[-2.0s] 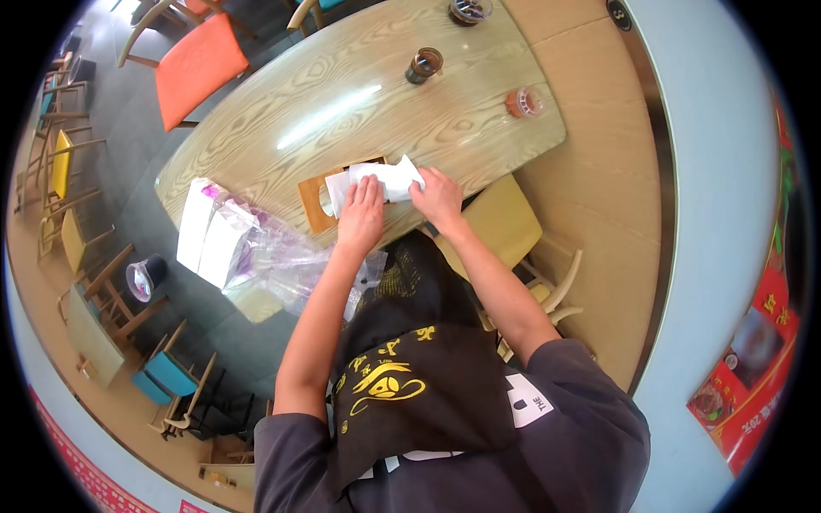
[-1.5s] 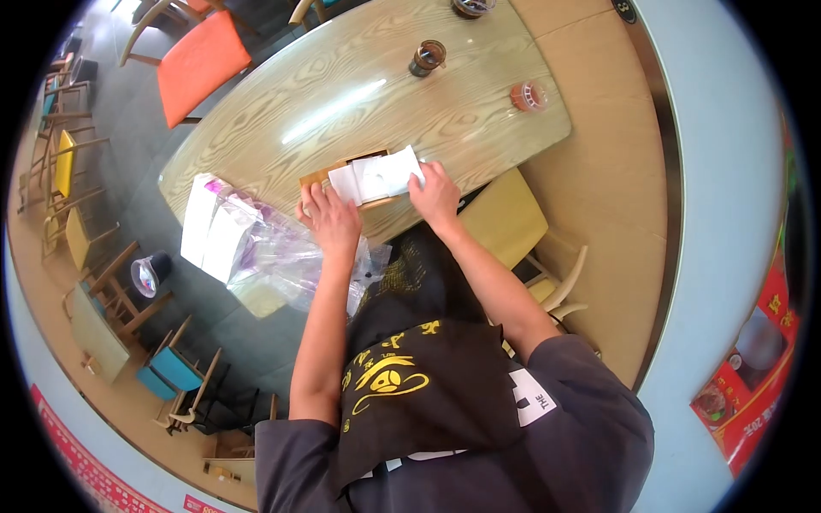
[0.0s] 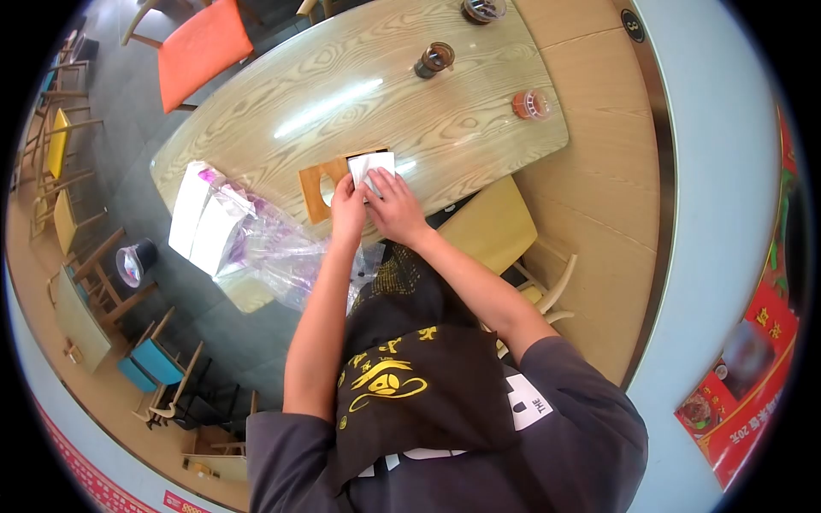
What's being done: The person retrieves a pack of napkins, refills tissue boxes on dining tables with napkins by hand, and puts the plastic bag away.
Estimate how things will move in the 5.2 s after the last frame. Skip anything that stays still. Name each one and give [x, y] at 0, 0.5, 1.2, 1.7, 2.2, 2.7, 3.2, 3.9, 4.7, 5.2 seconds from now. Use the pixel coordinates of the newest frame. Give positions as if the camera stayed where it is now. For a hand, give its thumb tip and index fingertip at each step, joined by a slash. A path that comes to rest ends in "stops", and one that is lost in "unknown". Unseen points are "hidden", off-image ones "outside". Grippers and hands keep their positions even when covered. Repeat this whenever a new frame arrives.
stack of white napkins: [373, 168] [377, 169] [375, 170] [366, 175] [351, 182] [365, 183] [460, 176] [484, 115] stops
wooden tissue box: [344, 183] [344, 183] [344, 183] [346, 182] [362, 180] [368, 181] [449, 176] [472, 121] stops
clear and purple plastic napkin bag: [249, 239] [249, 239] [249, 239] [249, 239] [249, 239] [249, 239] [249, 239] [249, 239] [241, 252] [159, 241]
dark sauce bottle: [434, 60] [434, 60] [434, 60] [434, 60] [434, 60] [434, 60] [434, 60] [496, 43] [496, 51] [496, 51]
left hand: [359, 185]/[358, 177] [377, 180]/[372, 172] [373, 179]/[370, 180] [319, 191]/[306, 182] [355, 188]/[350, 180] [352, 209]/[340, 200] [419, 157]/[407, 131] [498, 58]/[491, 42] [263, 330]/[260, 325] [249, 400]/[249, 398]
right hand: [374, 207]/[368, 185] [420, 194]/[421, 178] [408, 175]/[406, 169] [380, 171]/[384, 172] [371, 162]/[359, 173] [389, 174]/[389, 149] [449, 208]/[479, 161] [470, 146]/[500, 111] [288, 231]/[292, 224] [86, 265]/[83, 247]

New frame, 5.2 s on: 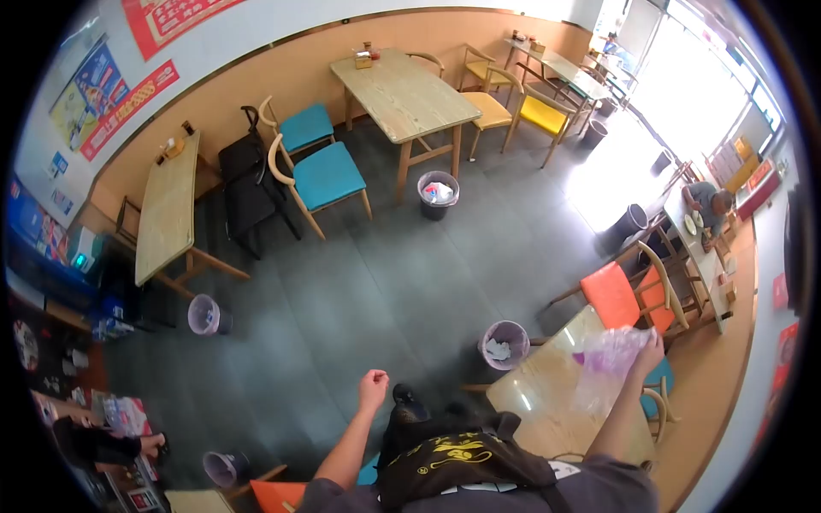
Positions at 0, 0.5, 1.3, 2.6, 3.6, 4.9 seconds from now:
clear and purple plastic napkin bag: [609, 363] [585, 254] [570, 172] [619, 161] [621, 117] [600, 117]
left hand: [385, 376]/[385, 375] [380, 316]/[381, 315] [561, 144]/[573, 138] [621, 151]/[617, 151] [560, 109]/[554, 115] [563, 126]/[562, 128]
right hand: [653, 334]/[654, 328] [631, 226]/[628, 225] [570, 140]/[568, 139] [657, 173]/[656, 177] [628, 114]/[628, 115] [604, 110]/[603, 112]

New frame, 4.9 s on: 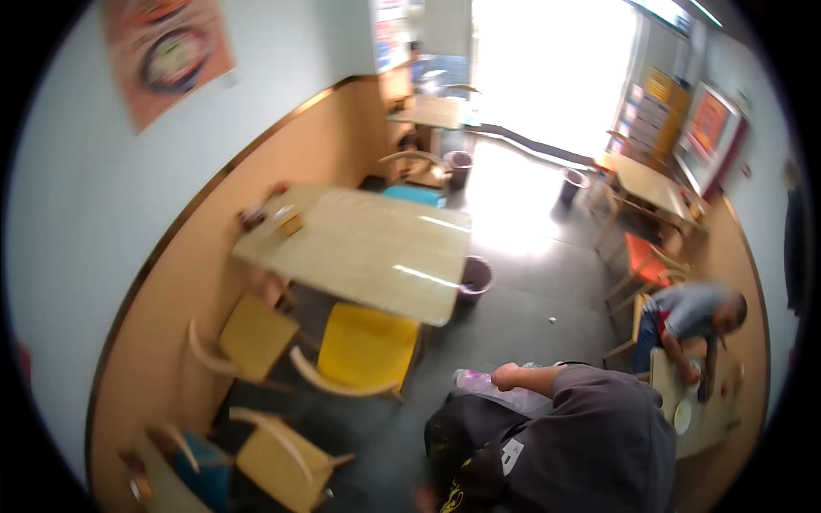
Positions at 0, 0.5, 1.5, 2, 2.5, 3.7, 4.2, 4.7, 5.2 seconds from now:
clear and purple plastic napkin bag: [494, 389] outside hidden hidden hidden hidden hidden hidden hidden
left hand: [428, 480]/[428, 483] outside unknown
right hand: [502, 386]/[500, 384] [415, 494]/[409, 489] unknown

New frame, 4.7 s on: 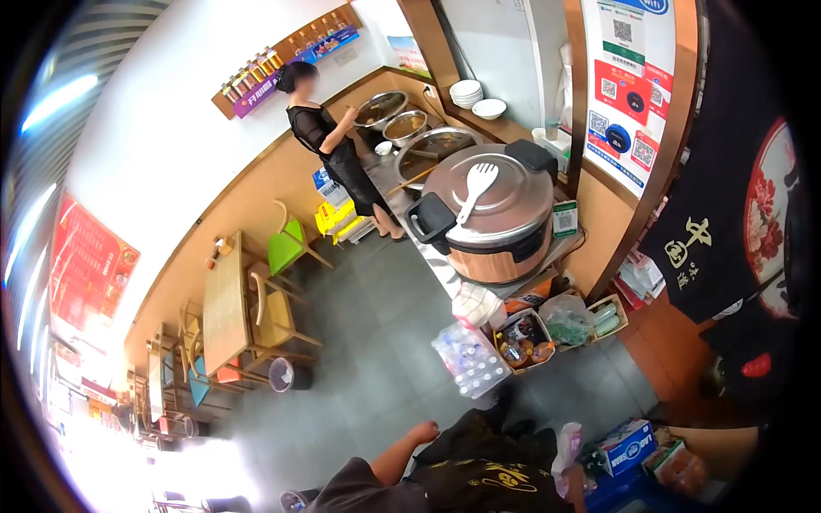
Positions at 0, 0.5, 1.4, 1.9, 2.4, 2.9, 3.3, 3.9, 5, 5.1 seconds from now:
clear and purple plastic napkin bag: [566, 453] [579, 441] [579, 429] [576, 438] [581, 434] [586, 431] [588, 425] [619, 385] hidden hidden
left hand: [437, 429]/[435, 428] [466, 395]/[463, 395] [466, 391]/[463, 391] [461, 393]/[459, 394] [465, 386]/[462, 387] [473, 381]/[470, 383] [506, 380]/[505, 377] [633, 416]/[641, 408] unknown
right hand: [561, 481]/[565, 479] [576, 466]/[580, 468] [573, 457]/[578, 460] [574, 454]/[580, 456] [574, 457]/[581, 458] [589, 449]/[596, 448] [598, 429]/[604, 427] [654, 418]/[669, 403] [640, 505]/[636, 511] [638, 500]/[632, 506]

